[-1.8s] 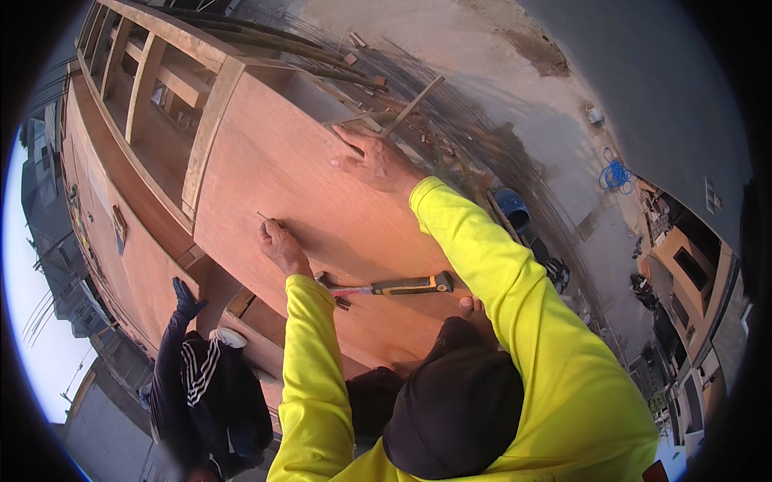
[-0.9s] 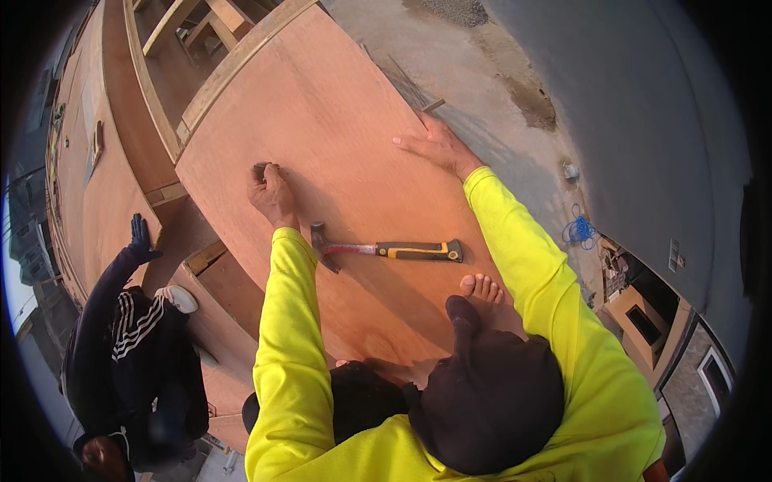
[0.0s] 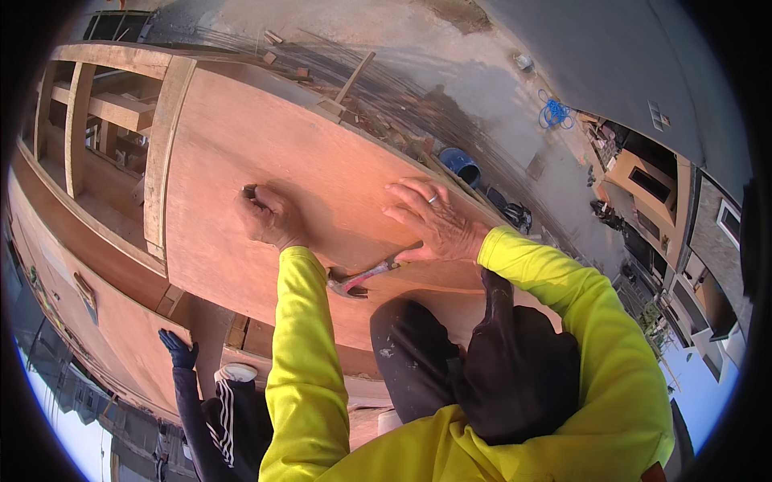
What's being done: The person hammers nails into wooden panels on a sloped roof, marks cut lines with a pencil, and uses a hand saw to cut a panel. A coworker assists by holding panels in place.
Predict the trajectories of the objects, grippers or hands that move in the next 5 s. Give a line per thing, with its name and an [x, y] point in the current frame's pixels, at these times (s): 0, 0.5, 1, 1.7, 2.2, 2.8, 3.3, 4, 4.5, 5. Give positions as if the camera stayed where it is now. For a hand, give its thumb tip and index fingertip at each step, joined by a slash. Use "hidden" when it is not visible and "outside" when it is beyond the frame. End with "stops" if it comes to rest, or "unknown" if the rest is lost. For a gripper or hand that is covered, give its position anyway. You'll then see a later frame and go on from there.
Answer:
claw hammer with black and yellow grip: [387, 265] [387, 265] [387, 265] [387, 265] [387, 265] [387, 265] [398, 255] [297, 287] [302, 282] [299, 279]
bunch of nails: [250, 192] [267, 182] [228, 166] [228, 167] [233, 175] [218, 183] [250, 228] [257, 226] [252, 234] [303, 279]
left hand: [256, 190]/[255, 189] [269, 176]/[267, 172] [236, 167]/[239, 161] [242, 167]/[229, 170] [235, 173]/[230, 172] [229, 188]/[227, 186] [254, 227]/[252, 222] [257, 225]/[253, 220] [256, 236]/[251, 231] [305, 282]/[299, 277]
right hand: [403, 250]/[389, 209] [390, 179]/[406, 149] [340, 173]/[331, 174] [341, 211]/[330, 212] [364, 213]/[353, 215] [453, 146]/[442, 140] [411, 257]/[399, 247] [316, 281]/[284, 268] [319, 274]/[286, 262] [318, 275]/[284, 260]

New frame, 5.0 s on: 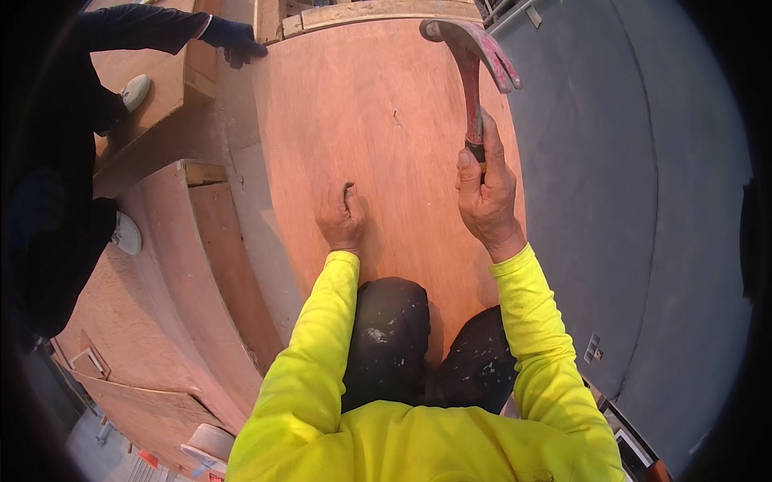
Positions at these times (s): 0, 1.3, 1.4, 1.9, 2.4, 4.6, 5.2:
claw hammer with black and yellow grip: [474, 140] [460, 148] [443, 159] [440, 268] [200, 307] [179, 302] [179, 302]
bunch of nails: [349, 189] [365, 184] [361, 182] [192, 293] hidden [281, 147] [282, 147]
left hand: [345, 194]/[348, 184] [360, 194]/[363, 182] [357, 189]/[359, 176] [198, 293]/[188, 286] [189, 332]/[173, 339] [287, 148]/[284, 139] [291, 151]/[284, 138]
right hand: [452, 165]/[463, 125] [447, 162]/[451, 133] [446, 168]/[446, 142] [454, 270]/[454, 251] [221, 305]/[204, 289] [283, 81]/[280, 79] [280, 96]/[275, 89]

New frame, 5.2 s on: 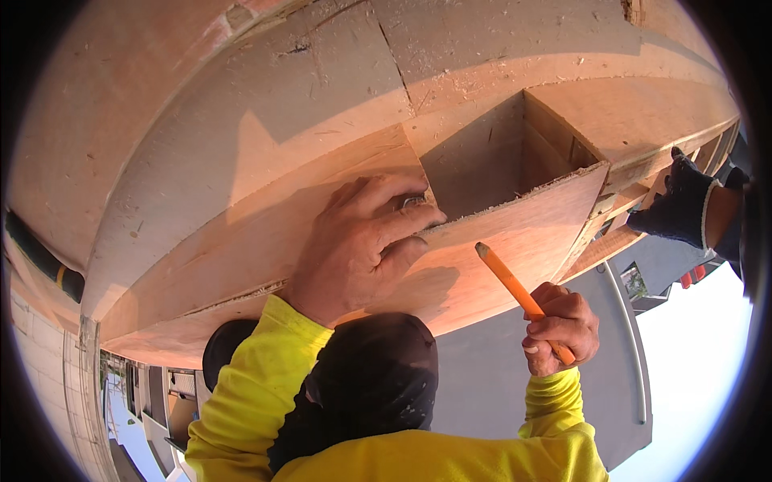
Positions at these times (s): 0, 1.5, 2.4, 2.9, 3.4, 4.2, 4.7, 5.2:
orange carpenter pencil: [523, 299] [527, 263] [521, 268] [518, 270] [494, 286] [428, 339] [437, 328] [445, 317]
left hand: [409, 245]/[430, 217] [415, 247]/[408, 224] [401, 253]/[404, 222] [402, 250]/[406, 216] [385, 229]/[396, 197] [397, 196]/[442, 172] [423, 300]/[475, 282] [420, 303]/[471, 282]
right hand: [510, 333]/[524, 327] [474, 253]/[488, 254] [476, 254]/[487, 249] [474, 249]/[490, 248] [492, 262]/[507, 252] [446, 322]/[453, 323] [454, 320]/[452, 318] [462, 310]/[457, 307]

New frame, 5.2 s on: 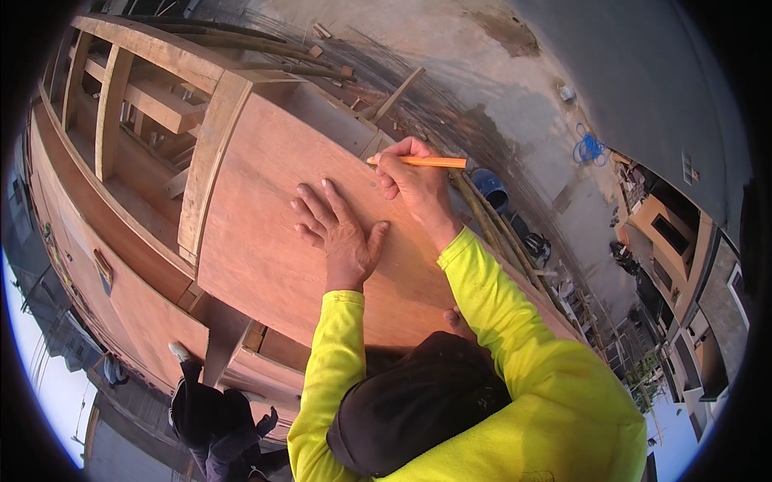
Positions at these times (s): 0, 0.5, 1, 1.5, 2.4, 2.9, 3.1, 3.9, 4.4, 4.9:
bunch of nails: hidden hidden hidden hidden hidden [305, 356] [294, 366] [304, 394] hidden hidden
orange carpenter pencil: [417, 161] [404, 196] [391, 209] [408, 199] [426, 112] [400, 138] [337, 215] [310, 383] [314, 345] [352, 271]
left hand: [388, 221]/[322, 183] [392, 221]/[324, 183] [387, 219]/[326, 183] [400, 215]/[338, 174] [292, 339]/[284, 330] [306, 357]/[301, 350] [294, 368]/[290, 361] [302, 395]/[300, 391] [326, 374]/[326, 384] [340, 397]/[339, 411]
right hand: [378, 154]/[384, 155] [368, 173]/[379, 173] [364, 181]/[374, 179] [373, 179]/[381, 171] [378, 102]/[385, 88] [344, 146]/[344, 132] [281, 228]/[281, 200] [287, 374]/[280, 377] [292, 341]/[283, 340] [315, 276]/[315, 258]

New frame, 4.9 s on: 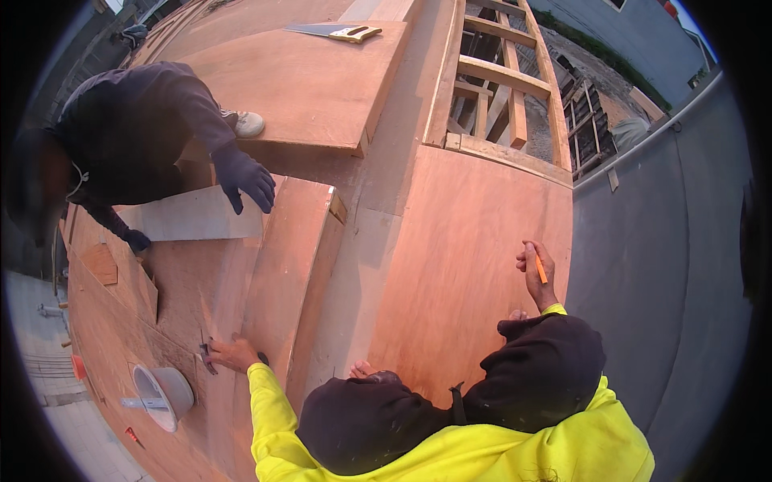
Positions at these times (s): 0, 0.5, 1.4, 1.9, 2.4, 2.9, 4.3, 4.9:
orange carpenter pencil: [539, 265] [518, 259] [483, 250] [582, 282] [586, 285] [590, 288] stops
long pale plywood strip: [195, 214] [265, 245] [343, 240] [429, 263] [434, 263] [430, 255] [444, 266] [448, 269]
left hand: [233, 335]/[210, 339] [257, 282]/[231, 250] [335, 282]/[348, 226] [371, 246]/[373, 215] [387, 227]/[381, 228] [394, 215]/[388, 214] [348, 251]/[344, 259] [346, 254]/[342, 261]
right hand: [527, 245]/[523, 244] [551, 254]/[548, 247] [471, 254]/[469, 255] [568, 279]/[566, 279] [576, 282]/[574, 275] stops

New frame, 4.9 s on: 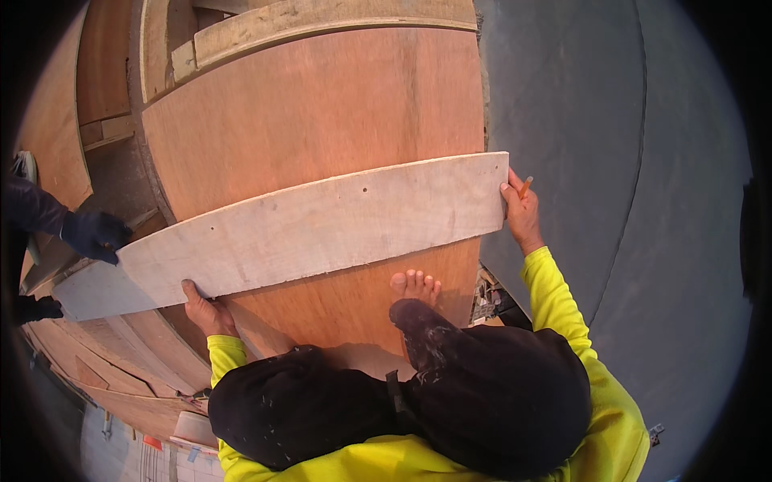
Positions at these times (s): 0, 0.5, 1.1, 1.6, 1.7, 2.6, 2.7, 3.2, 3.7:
orange carpenter pencil: [525, 188] [504, 147] [333, 191] [203, 207] [197, 204] [487, 169] [525, 164] [534, 158] [517, 165]
long pale plywood strip: [287, 235] [248, 246] [247, 247] [236, 247] [233, 248] [284, 244] stops
left hand: [182, 280]/[189, 273] [196, 274]/[200, 271] [199, 277]/[199, 270] [200, 275]/[203, 271] [201, 275]/[203, 271] [188, 283]/[198, 280] stops
right hand: [503, 183]/[502, 165] [488, 132]/[469, 135] [306, 194]/[299, 180] [194, 222]/[193, 215] [189, 223]/[189, 216] [470, 170]/[475, 164] [505, 164]/[510, 160] [508, 154]/[510, 146] [496, 158]/[499, 145]

